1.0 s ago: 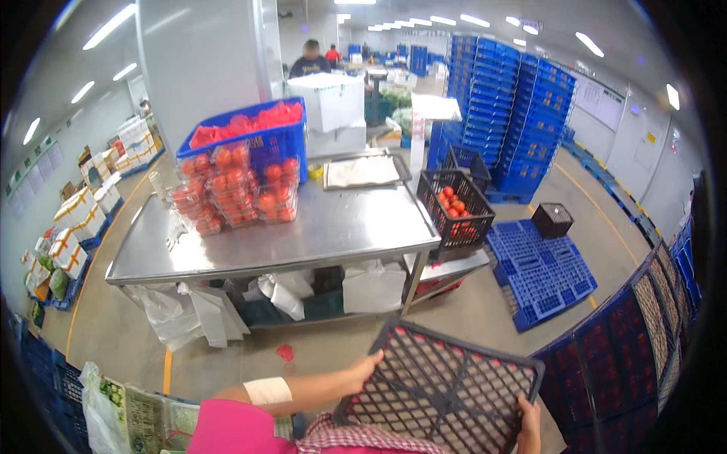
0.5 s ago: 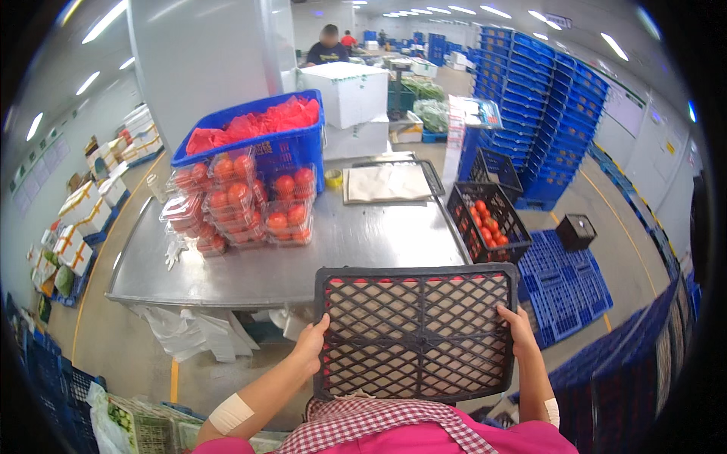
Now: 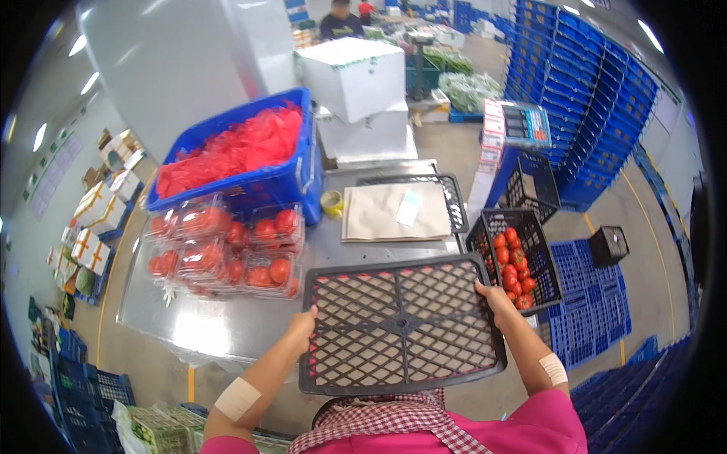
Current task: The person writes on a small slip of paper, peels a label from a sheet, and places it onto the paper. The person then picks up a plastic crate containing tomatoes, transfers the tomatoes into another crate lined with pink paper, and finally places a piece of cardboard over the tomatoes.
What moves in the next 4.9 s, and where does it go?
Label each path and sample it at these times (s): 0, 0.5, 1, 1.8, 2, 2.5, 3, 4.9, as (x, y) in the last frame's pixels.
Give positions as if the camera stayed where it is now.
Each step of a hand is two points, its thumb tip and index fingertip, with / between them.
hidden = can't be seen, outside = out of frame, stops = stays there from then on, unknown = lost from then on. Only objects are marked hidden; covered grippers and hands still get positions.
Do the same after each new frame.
black plastic crate: (401, 327) (401, 295) stops
black lattice crate lid: (402, 325) (401, 289) (403, 291) (449, 184) (434, 171) (398, 173) (396, 176) (398, 204)
brown cardboard sheet: (402, 326) (400, 293) (404, 294) (404, 294) (404, 294) (404, 294) (404, 294) (394, 149)
left hand: (312, 305)/(317, 315) (314, 331)/(305, 341) (305, 338)/(298, 351) (296, 244)/(299, 248) (325, 211)/(327, 216) (349, 191)/(348, 194) (347, 199)/(349, 201) (358, 267)/(351, 253)
right hand: (473, 282)/(469, 289) (489, 309)/(495, 324) (489, 322)/(497, 337) (538, 225)/(526, 221) (541, 220)/(526, 215) (456, 224)/(454, 228) (420, 214)/(416, 209) (458, 169)/(456, 165)

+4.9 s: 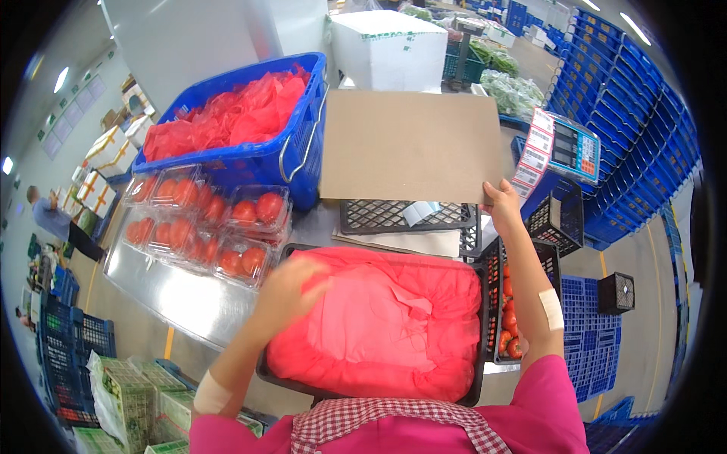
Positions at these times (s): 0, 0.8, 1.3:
brown cardboard sheet: (411, 145) (395, 193) (395, 193)
pink liner paper: (375, 323) (374, 326) (373, 342)
left hand: (329, 291)/(324, 273) (365, 384)/(358, 368) (280, 399)/(275, 390)
right hand: (486, 185)/(484, 180) (402, 391)/(405, 369) (469, 419)/(474, 417)

